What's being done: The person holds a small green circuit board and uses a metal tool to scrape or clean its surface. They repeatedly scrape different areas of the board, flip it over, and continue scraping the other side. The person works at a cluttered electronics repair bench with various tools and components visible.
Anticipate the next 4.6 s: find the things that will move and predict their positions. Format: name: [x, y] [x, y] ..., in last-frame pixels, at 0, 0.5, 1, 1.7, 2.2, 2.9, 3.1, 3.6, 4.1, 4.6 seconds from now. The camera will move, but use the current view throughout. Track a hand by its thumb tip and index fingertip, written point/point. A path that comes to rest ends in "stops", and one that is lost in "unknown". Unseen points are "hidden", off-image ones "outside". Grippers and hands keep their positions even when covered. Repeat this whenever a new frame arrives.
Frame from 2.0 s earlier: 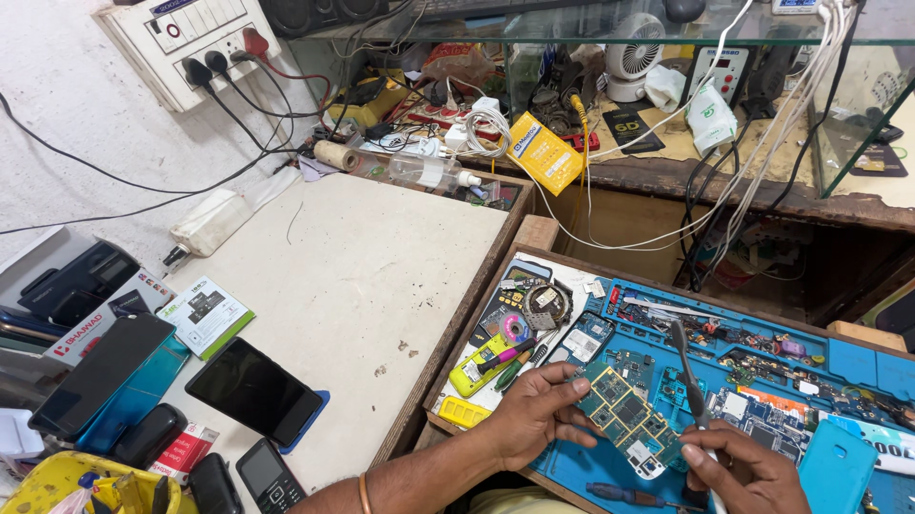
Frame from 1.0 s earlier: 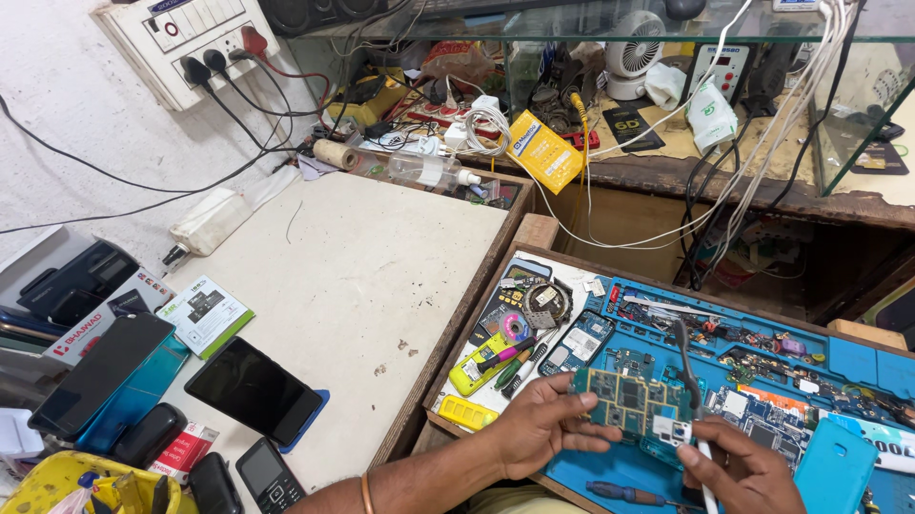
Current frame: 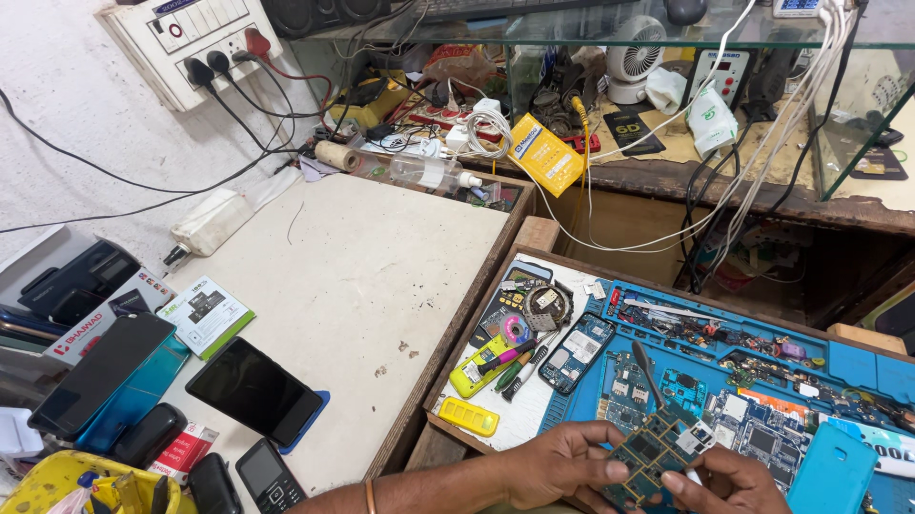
green circuit board with gold shield frames: [656, 453] [655, 462] [659, 467] [666, 476] [663, 478] [663, 485] [661, 480] [659, 481] [656, 478] [655, 474]
left hand: [617, 462]/[625, 464] [610, 455]/[620, 464] [612, 452]/[621, 467] [609, 449]/[623, 469] [607, 455]/[616, 478] [607, 460]/[619, 475] [607, 458]/[618, 474] [606, 467]/[622, 472] [608, 462]/[627, 478] [602, 450]/[622, 476]
right hand: [673, 475]/[673, 467] [675, 485]/[671, 472] [669, 489]/[661, 460] [680, 497]/[673, 461] [686, 505]/[678, 468] [693, 499]/[677, 473] [684, 501]/[673, 468] [680, 496]/[669, 466] stops

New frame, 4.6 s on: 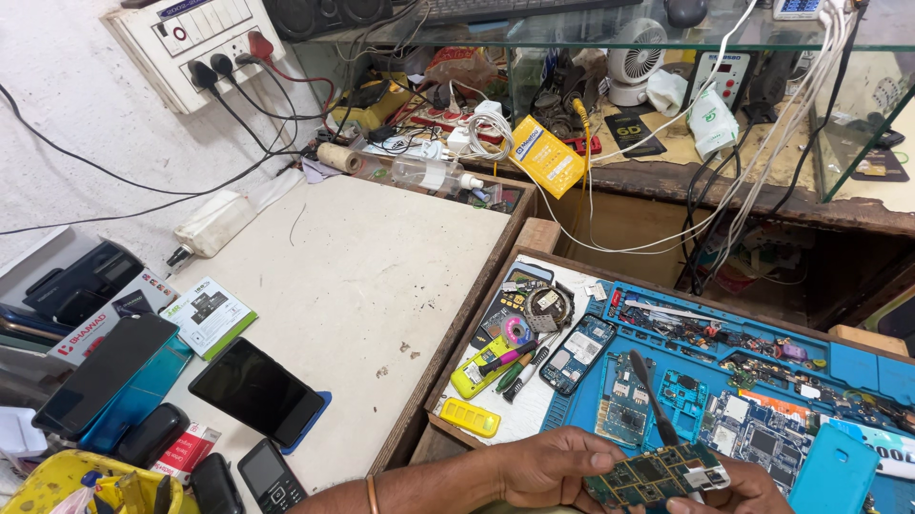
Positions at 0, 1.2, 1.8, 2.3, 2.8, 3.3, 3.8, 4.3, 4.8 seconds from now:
green circuit board with gold shield frames: [656, 475] [648, 430] [639, 431] [640, 440] [642, 450] [629, 419] [637, 433] stops
gray and white cleaning brush: [666, 430] [709, 403] [696, 411] [680, 421] [669, 429] [694, 409] [712, 399] stops
left hand: [603, 452]/[623, 477] [579, 393]/[618, 438] [597, 408]/[612, 424] [599, 417]/[614, 427] [601, 423]/[616, 437] [592, 398]/[609, 409] [600, 411]/[614, 420] stops
right hand: [682, 495]/[672, 460] [714, 455]/[704, 448] [700, 472]/[702, 463] [689, 489]/[695, 478] [699, 486]/[690, 485] [693, 465]/[688, 450] [689, 471]/[686, 421] [667, 477]/[674, 412] [667, 477]/[673, 412]

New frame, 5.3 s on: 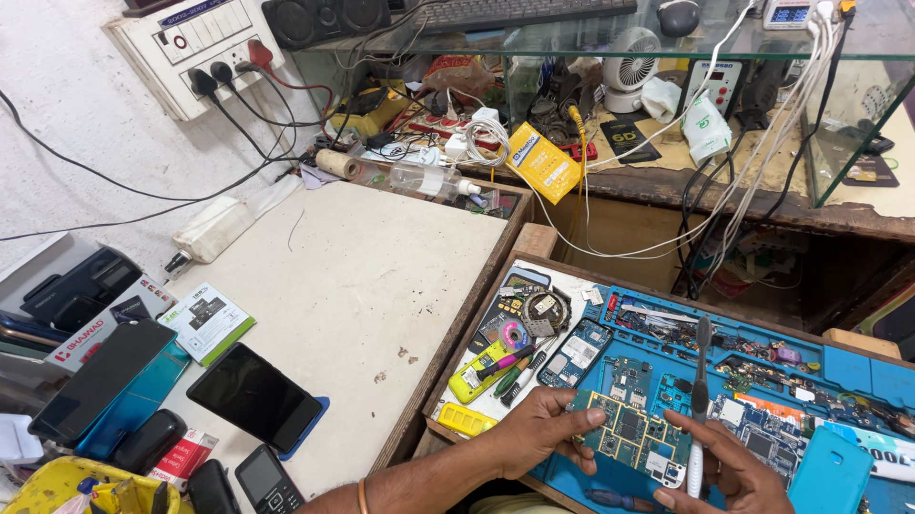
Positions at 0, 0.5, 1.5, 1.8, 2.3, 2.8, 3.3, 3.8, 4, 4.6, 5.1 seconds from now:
left hand: [596, 414]/[611, 422] [598, 417]/[611, 420] [602, 458]/[609, 391] [602, 462]/[607, 395] stops

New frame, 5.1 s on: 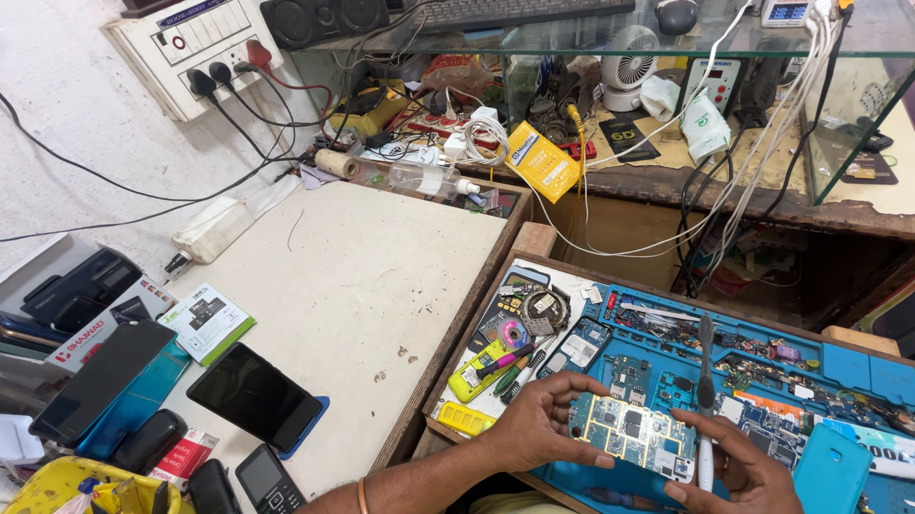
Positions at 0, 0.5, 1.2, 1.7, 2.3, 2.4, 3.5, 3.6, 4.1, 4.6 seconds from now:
gray and white cleaning brush: [706, 398] [680, 406] [684, 407] [676, 410] stops
left hand: [601, 461]/[606, 397] [602, 457]/[599, 389] [604, 453]/[600, 386] [613, 478]/[604, 405] [610, 456]/[608, 440] [610, 457]/[608, 442] [609, 459]/[604, 445] stops
right hand: [674, 475]/[682, 418] [684, 455]/[679, 448] [687, 456]/[679, 457] [672, 462]/[667, 446] [666, 463]/[662, 442] stops

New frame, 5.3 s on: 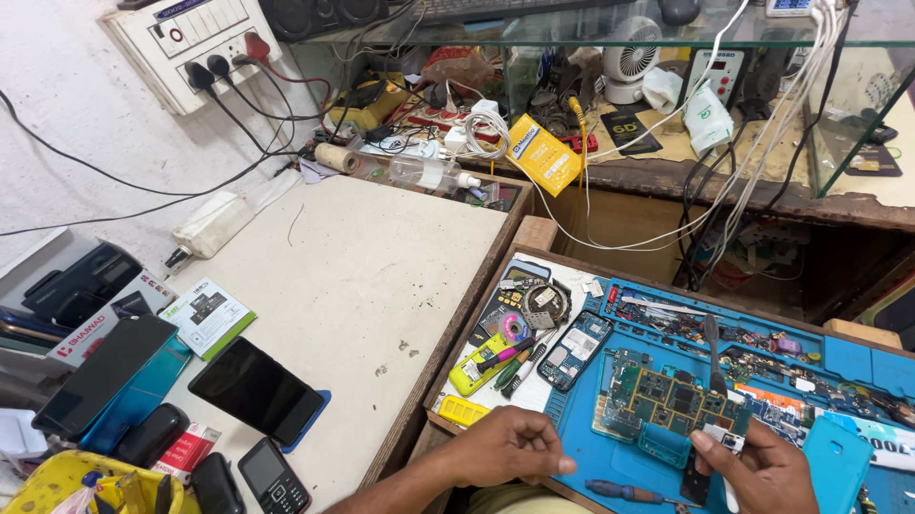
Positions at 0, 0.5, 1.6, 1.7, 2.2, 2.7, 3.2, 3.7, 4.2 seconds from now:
green circuit board with gold shield frames: [688, 407] [689, 408] [686, 412] [687, 412] [702, 406] [684, 408] [673, 423] [781, 399] [761, 390]
gray and white cleaning brush: [718, 388] [717, 388] [713, 389] [714, 390] [724, 387] [717, 390] [713, 392] [855, 378] [859, 388]
left hand: [568, 472]/[556, 471] [552, 506]/[541, 496] [567, 472]/[594, 458] [565, 471]/[592, 457] [592, 457]/[616, 426] [635, 432]/[641, 352] [625, 433]/[629, 386] [620, 433]/[615, 374] [622, 449]/[625, 390]
right hand: [703, 440]/[702, 423] [704, 442]/[702, 424] [701, 442]/[700, 427] [701, 443]/[700, 428] [714, 437]/[709, 423] [710, 436]/[702, 423] [701, 438]/[696, 426] [806, 404]/[810, 411] [776, 402]/[796, 374]

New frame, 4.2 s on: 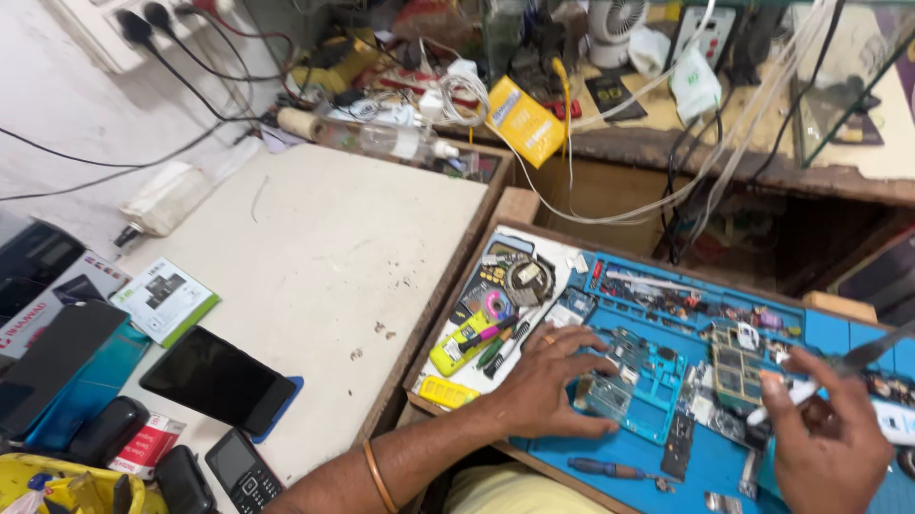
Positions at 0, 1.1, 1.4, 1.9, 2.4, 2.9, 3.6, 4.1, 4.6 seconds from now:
gray and white cleaning brush: [844, 368] [711, 372] [720, 382] [715, 378] [710, 371] stops
teal circuit board with SIM contacts: [612, 377] [645, 382] [646, 397] [632, 394] stops
left hand: [607, 435]/[610, 374] [585, 346]/[623, 389] [589, 347]/[617, 374] [604, 382]/[616, 349] [601, 381]/[610, 337] [604, 378]/[614, 372] [604, 376]/[617, 372] [606, 380]/[620, 374] [607, 383]/[622, 371]
right hand: [760, 383]/[781, 354] [700, 421]/[700, 418] [681, 423]/[691, 415] [675, 431]/[682, 401] [646, 437]/[674, 386] [650, 437]/[672, 386] [647, 443]/[669, 385] [649, 443]/[674, 388] [647, 443]/[676, 388]

